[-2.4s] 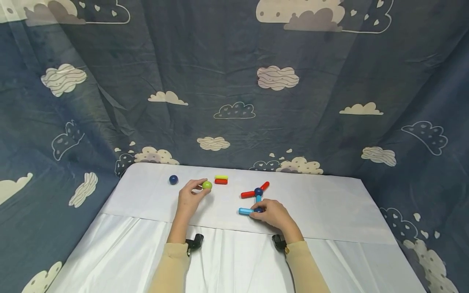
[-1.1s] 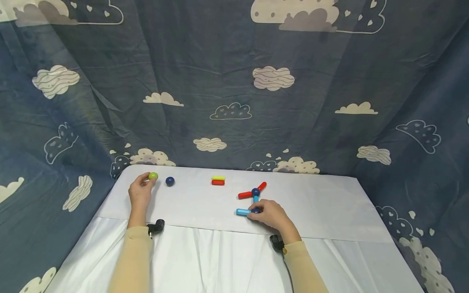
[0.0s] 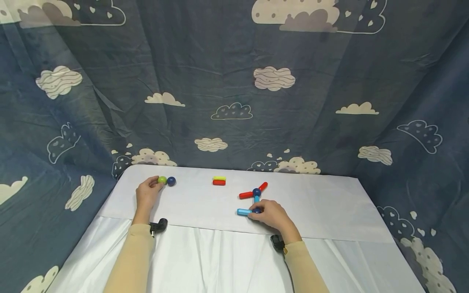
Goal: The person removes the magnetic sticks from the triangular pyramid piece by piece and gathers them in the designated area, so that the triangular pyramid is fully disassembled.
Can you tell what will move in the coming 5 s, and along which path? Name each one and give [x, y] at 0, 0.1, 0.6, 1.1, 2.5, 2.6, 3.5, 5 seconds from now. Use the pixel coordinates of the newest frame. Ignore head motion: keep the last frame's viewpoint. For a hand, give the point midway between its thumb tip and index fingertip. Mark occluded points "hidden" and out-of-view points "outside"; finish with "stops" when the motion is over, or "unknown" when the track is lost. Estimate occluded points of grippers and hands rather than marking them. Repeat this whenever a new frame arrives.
light blue magnetic stick: [245, 212] [245, 212] [245, 212] [245, 212] [245, 212] [245, 212] [239, 214] [233, 204]
red magnetic stick: [263, 186] [263, 186] [263, 186] [263, 186] [263, 186] [263, 186] [266, 192] [273, 196]
left hand: [168, 179] [168, 179] [168, 179] [168, 179] [230, 187] [238, 193] [245, 210] [237, 203]

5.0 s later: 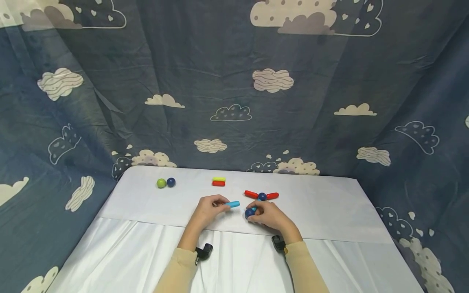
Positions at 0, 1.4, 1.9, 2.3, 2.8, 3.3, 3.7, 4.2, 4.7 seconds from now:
light blue magnetic stick: [232, 204] [218, 186] stops
dark blue ball: [249, 214] [250, 213] [250, 214] [250, 214] [249, 214] [243, 213] [238, 212] stops
red magnetic stick: [273, 196] [272, 195] [272, 194] [272, 195] [272, 195] [273, 201] [272, 208] [274, 210] [274, 211]
left hand: [237, 204] [222, 184] [221, 185] [220, 185] [233, 198] [249, 212] [247, 210] stops

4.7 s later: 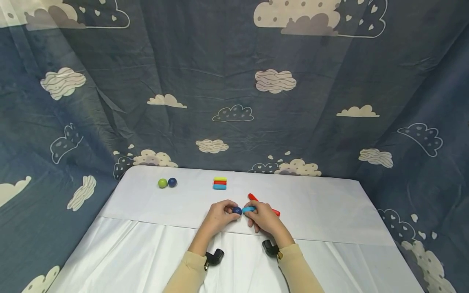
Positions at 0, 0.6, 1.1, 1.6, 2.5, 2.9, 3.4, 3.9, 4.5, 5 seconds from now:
dark blue ball: [237, 212] [229, 203] [198, 187] [161, 177] [153, 183] stops
red magnetic stick: [253, 198] [253, 198] [253, 198] [253, 198] [253, 197] [252, 197] [252, 198] [251, 197] [243, 202] [233, 207]
red magnetic stick: [276, 212] [276, 212] [276, 212] [275, 212] [275, 211] [275, 211] [275, 212] [274, 210] [267, 210] [257, 212]
dark blue ball: hidden hidden hidden hidden hidden hidden hidden hidden [254, 205] [244, 210]
light blue magnetic stick: [248, 209] [249, 209] [248, 209] [248, 209] [248, 210] [249, 209] [249, 210] [248, 210] [243, 215] [234, 221]
left hand: [246, 210] [237, 201] [206, 185] [169, 175] [160, 181] [160, 182] [159, 183] [164, 178] [218, 186] [237, 203]
right hand: [251, 210] [250, 210] [250, 210] [250, 210] [250, 211] [250, 210] [251, 210] [250, 211] [245, 217] [237, 223]

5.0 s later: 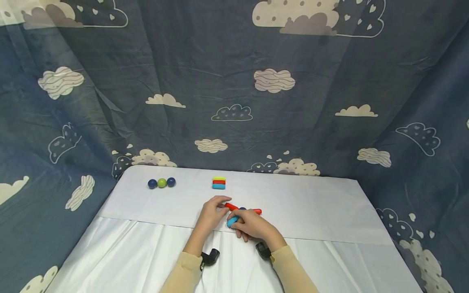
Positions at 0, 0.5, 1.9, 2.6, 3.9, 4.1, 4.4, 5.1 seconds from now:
red magnetic stick: [232, 207] [228, 207] [231, 211] [231, 212] [220, 184] [218, 187] [218, 189] [218, 191]
red magnetic stick: [256, 212] hidden [245, 197] stops
light blue magnetic stick: [233, 221] [233, 221] [248, 225] stops
left hand: [236, 202] [236, 205] [239, 210] [240, 210] [225, 182] [222, 184] stops
right hand: [236, 223] [238, 214] [248, 210] stops

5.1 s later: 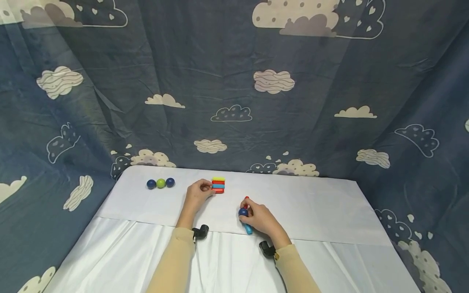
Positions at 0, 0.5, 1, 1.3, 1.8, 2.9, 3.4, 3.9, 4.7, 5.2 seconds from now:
red magnetic stick: [246, 200] [242, 200] [233, 203] [228, 206] [228, 209] [229, 213] [224, 202] [217, 193] stops
light blue magnetic stick: [248, 228] [249, 227] [247, 216] [247, 215] [247, 215] [251, 213] stops
left hand: [221, 187] [226, 194] [234, 202] [233, 202] [233, 207] [234, 211] [229, 201] [221, 193] stops

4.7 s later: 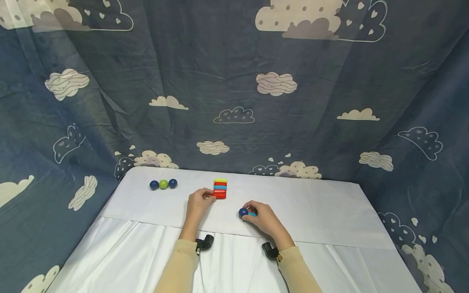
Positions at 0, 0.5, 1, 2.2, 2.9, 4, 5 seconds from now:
dark blue ball: [243, 213] [243, 213] [243, 212] [239, 211] [234, 207] [230, 203] [181, 182]
light blue magnetic stick: [253, 215] [253, 214] [253, 214] [250, 213] [247, 208] stops
left hand: [222, 195] [221, 195] [229, 197] [247, 211] [242, 206] [238, 202] [188, 181]
right hand: [249, 212] [249, 211] [249, 211] [246, 209] [253, 206] [256, 206] [257, 206]

